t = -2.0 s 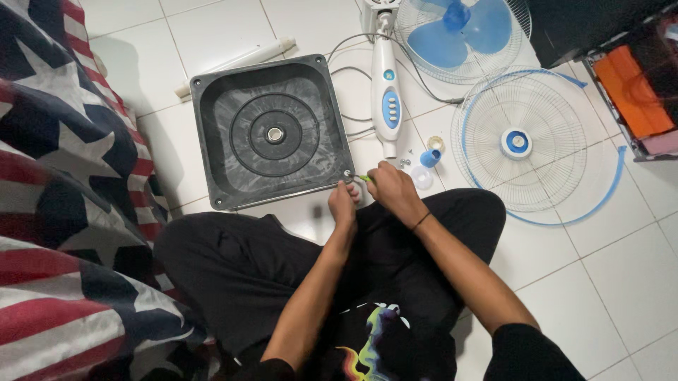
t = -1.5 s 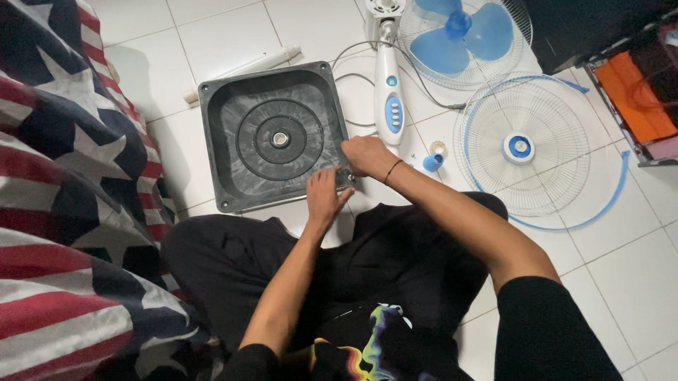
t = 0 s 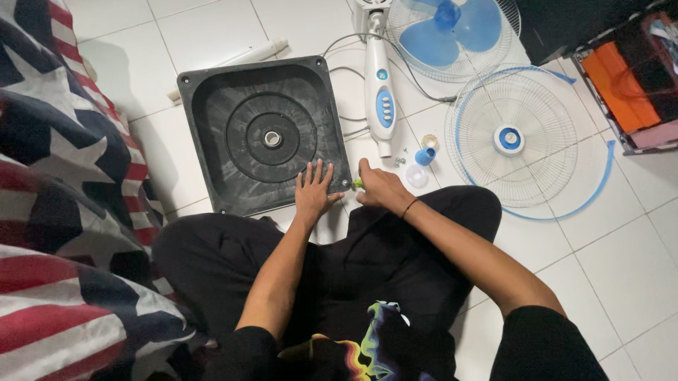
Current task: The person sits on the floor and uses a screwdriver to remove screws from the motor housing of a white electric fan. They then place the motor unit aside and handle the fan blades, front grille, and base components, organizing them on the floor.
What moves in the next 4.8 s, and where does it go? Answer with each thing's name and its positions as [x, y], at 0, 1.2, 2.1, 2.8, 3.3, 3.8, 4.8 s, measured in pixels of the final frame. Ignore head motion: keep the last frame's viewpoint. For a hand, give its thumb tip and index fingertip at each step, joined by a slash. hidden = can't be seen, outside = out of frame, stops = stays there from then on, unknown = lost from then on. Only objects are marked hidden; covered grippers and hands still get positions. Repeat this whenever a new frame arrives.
right hand: [362, 193]/[368, 175] [358, 188]/[371, 186] [359, 193]/[366, 182] [358, 194]/[371, 193] [360, 177]/[369, 182] [359, 183]/[364, 183] [362, 185]/[365, 183]

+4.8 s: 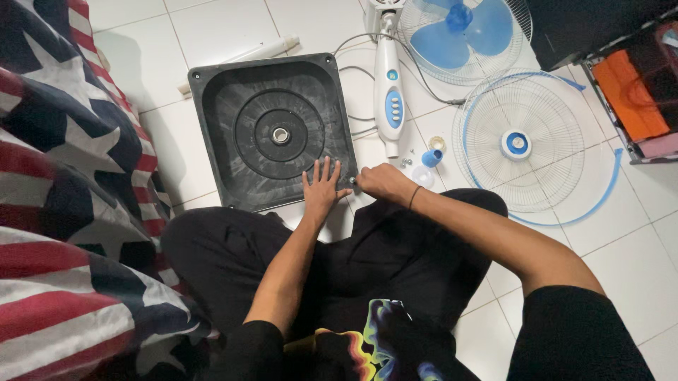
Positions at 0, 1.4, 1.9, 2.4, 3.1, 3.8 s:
right hand: [368, 184]/[370, 182] [361, 179]/[372, 179] [367, 181]/[365, 174] [362, 175]/[376, 171] [363, 179]/[373, 169] [360, 187]/[369, 172]

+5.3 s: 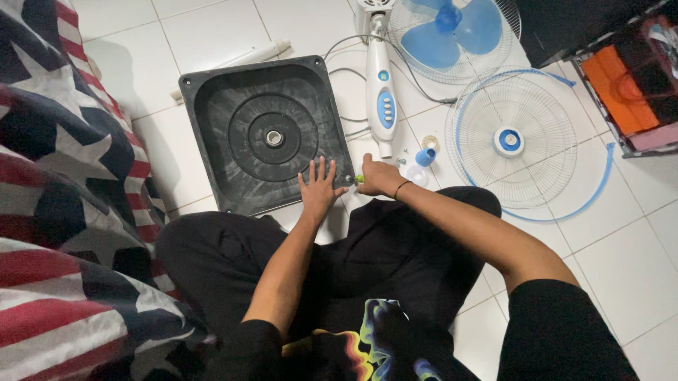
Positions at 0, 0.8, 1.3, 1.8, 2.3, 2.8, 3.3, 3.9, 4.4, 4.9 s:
right hand: [359, 180]/[373, 169] [366, 185]/[369, 174] [364, 178]/[366, 171] [365, 176]/[364, 169] [363, 177]/[364, 170] [353, 175]/[355, 169] [364, 176]/[367, 170] [362, 177]/[364, 171] [358, 167]/[369, 171] [358, 181]/[361, 181]

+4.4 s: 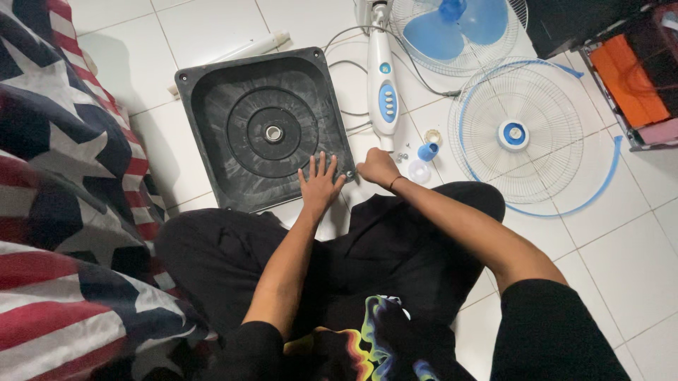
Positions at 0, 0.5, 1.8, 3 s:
right hand: [359, 165]/[371, 168] [359, 178]/[362, 178] [368, 176]/[370, 173] [359, 176]/[373, 168]

